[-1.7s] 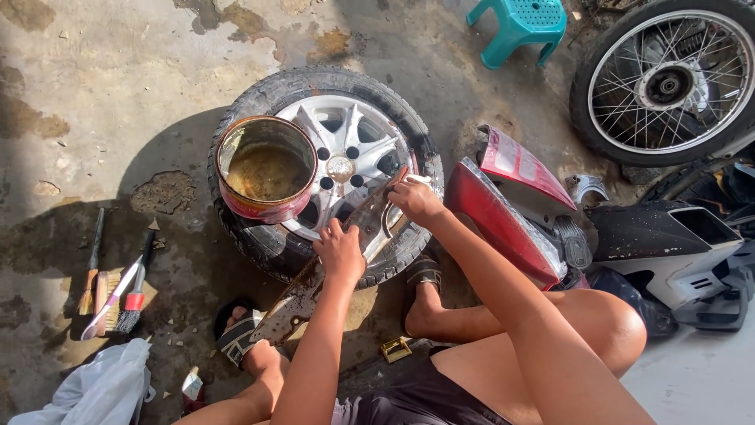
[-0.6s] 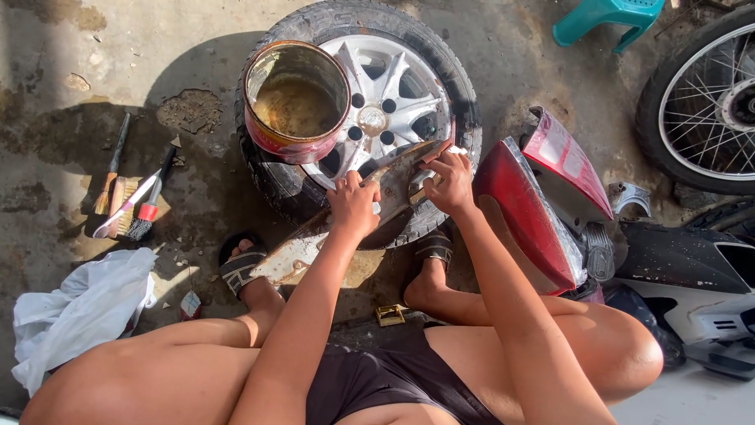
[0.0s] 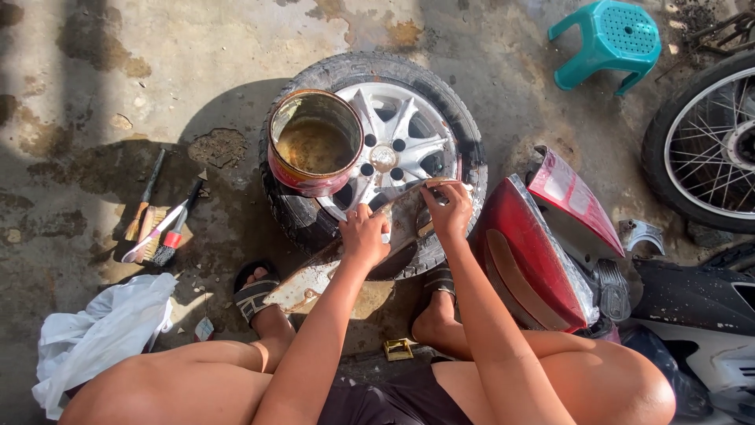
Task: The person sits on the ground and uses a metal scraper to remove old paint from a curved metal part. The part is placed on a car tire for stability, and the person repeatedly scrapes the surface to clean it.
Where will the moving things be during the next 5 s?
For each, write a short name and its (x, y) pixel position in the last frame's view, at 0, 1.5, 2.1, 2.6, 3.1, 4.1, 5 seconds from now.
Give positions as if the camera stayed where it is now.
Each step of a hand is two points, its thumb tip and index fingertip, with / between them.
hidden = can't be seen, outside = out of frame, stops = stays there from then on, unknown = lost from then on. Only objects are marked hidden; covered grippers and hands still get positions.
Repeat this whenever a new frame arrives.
curved rusty white metal part: (354, 246) (354, 243) (347, 241) (365, 235) (374, 232) (386, 227) (366, 260)
small flat brown scraper: (429, 185) hidden (411, 191) (400, 210) (393, 228) (424, 197) (374, 214)
left hand: (383, 240)/(383, 234) (413, 201)/(410, 192) (402, 197)/(410, 189) (385, 220)/(403, 203) (385, 240)/(396, 222) (410, 207)/(426, 193) (391, 217)/(390, 206)
right hand: (422, 190)/(432, 189) (426, 212)/(417, 212) (452, 188)/(452, 184) (447, 176)/(453, 180) (452, 173)/(457, 178) (458, 178)/(463, 182) (394, 245)/(389, 230)

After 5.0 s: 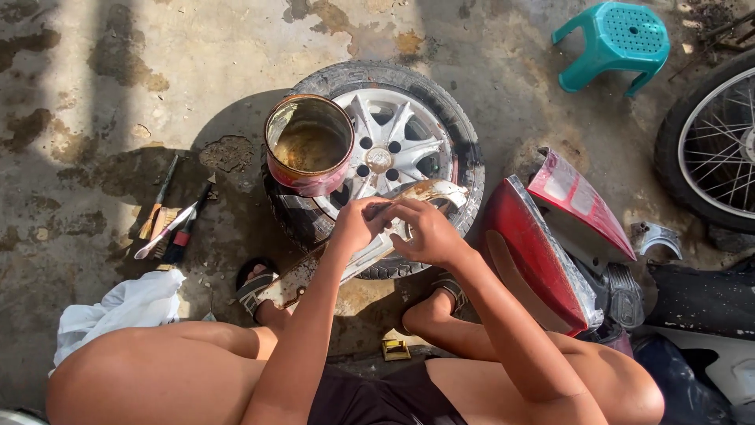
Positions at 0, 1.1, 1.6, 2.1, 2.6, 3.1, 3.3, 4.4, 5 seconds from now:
small flat brown scraper: (377, 211) (378, 222) (395, 222) (408, 203) (402, 190) (385, 194) (391, 190) (395, 190) (389, 196)
left hand: (395, 215)/(395, 205) (374, 221)/(386, 216) (387, 225)/(397, 208) (402, 230)/(412, 215) (401, 219)/(393, 189) (382, 200)/(375, 192) (386, 200)/(381, 188) (382, 198)/(369, 173) (378, 208)/(381, 171)
right hand: (393, 238)/(388, 224) (391, 260)/(380, 240) (400, 236)/(402, 235) (411, 223)/(408, 208) (408, 217)/(403, 195) (392, 234)/(383, 207) (397, 233)/(388, 212) (394, 242)/(383, 207) (407, 234)/(384, 220)

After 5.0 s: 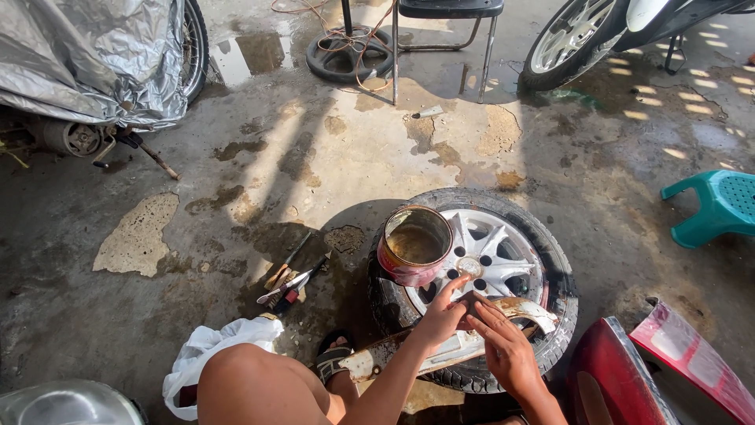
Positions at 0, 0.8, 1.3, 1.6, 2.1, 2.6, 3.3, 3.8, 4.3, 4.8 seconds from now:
small flat brown scraper: (475, 300) (489, 302) (496, 299) (497, 304) (510, 325) (504, 338) (576, 318) (568, 316) (548, 319) (515, 315)
left hand: (463, 309)/(471, 278) (484, 297)/(489, 307) (487, 299)/(489, 308) (489, 305)/(492, 314) (500, 332)/(510, 323) (492, 332)/(499, 325) (458, 372)/(453, 312) (466, 358)/(464, 309) (471, 356)/(466, 312) (469, 351)/(459, 338)
right hand: (488, 340)/(468, 318) (494, 337)/(485, 321) (502, 331)/(494, 308) (503, 337)/(494, 318) (508, 341)/(508, 328) (494, 343)/(485, 333) (574, 324)/(574, 305) (567, 324)/(566, 303) (548, 329)/(546, 308) (518, 340)/(511, 308)

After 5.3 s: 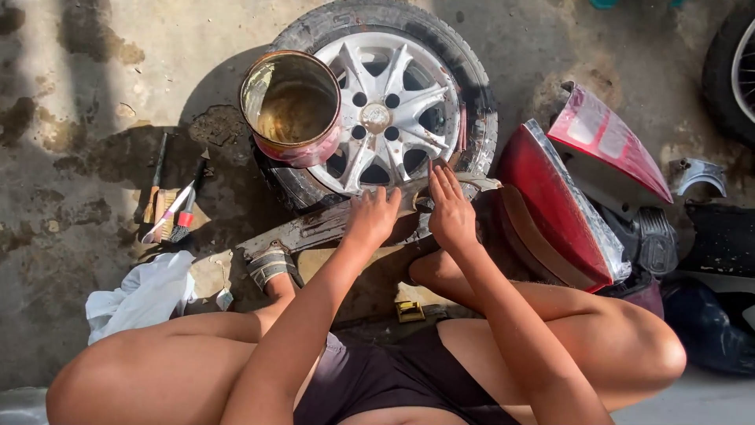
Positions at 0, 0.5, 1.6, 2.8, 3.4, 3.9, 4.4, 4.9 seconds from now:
small flat brown scraper: (438, 170) (436, 164) (427, 178) (405, 183) (423, 169) (415, 172) (410, 177) (414, 172)
left hand: (394, 214)/(393, 191) (385, 205)/(387, 190) (385, 205)/(389, 187) (391, 202)/(386, 194) (387, 198)/(381, 197) (392, 199)/(377, 197) (382, 192)/(376, 155) (388, 197)/(379, 179)
right hand: (440, 203)/(431, 171) (444, 199)/(430, 165) (433, 232)/(422, 181) (424, 222)/(401, 182) (427, 215)/(420, 173) (417, 218)/(409, 176) (414, 219)/(403, 175) (401, 205)/(404, 168)

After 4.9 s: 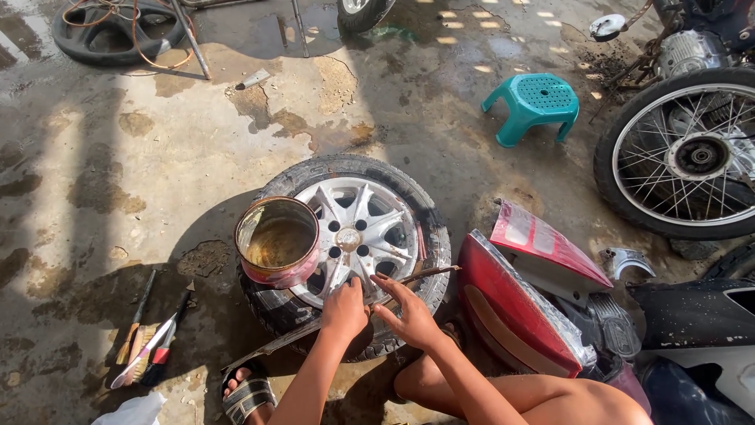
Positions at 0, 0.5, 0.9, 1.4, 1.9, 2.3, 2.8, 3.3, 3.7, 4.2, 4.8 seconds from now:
left hand: (363, 307)/(353, 292) (362, 305)/(359, 306) (360, 304)/(355, 313) (359, 295)/(355, 306) (359, 299)/(355, 310) (359, 301)/(355, 313) (359, 302)/(355, 315) (354, 304)/(354, 316) (353, 306)/(354, 316) (362, 309)/(354, 319) (365, 303)/(355, 309)
right hand: (375, 310)/(373, 277) (372, 313)/(380, 281) (378, 312)/(377, 276) (381, 313)/(379, 273) (379, 314)/(373, 282) (382, 318)/(378, 282) (388, 311)/(377, 274) (390, 319)/(383, 276) (382, 310)/(376, 278) (380, 321)/(371, 291) (385, 334)/(388, 283)

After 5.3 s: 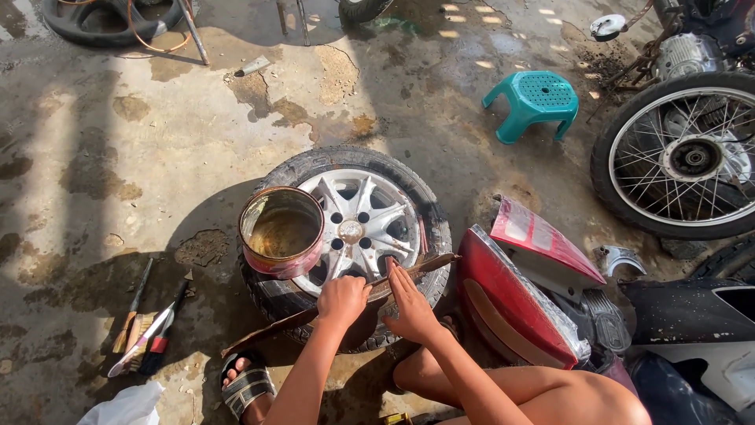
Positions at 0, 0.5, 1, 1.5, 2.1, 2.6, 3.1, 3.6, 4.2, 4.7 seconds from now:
curved rusty white metal part: (343, 303) (339, 301) (334, 309) (330, 311) (332, 307) stops
small flat brown scraper: (390, 264) (388, 263) (393, 266) (409, 252) (389, 260) (389, 257) (382, 258) stops
left hand: (365, 290)/(356, 294) (360, 287)/(353, 292) (357, 291)/(349, 297) (354, 294)/(346, 298) (355, 287)/(345, 283) (354, 289)/(347, 285) (356, 287)/(347, 289) (356, 288)/(347, 292) (355, 290)/(349, 292) (349, 289)/(348, 290)
right hand: (383, 322)/(389, 267) (374, 320)/(384, 262) (373, 319)/(390, 264) (392, 293)/(407, 254) (352, 307)/(384, 261) (352, 293)/(384, 255) (372, 282)/(380, 258) (383, 279)/(379, 261) (383, 282)/(382, 262) (363, 283)/(383, 255)

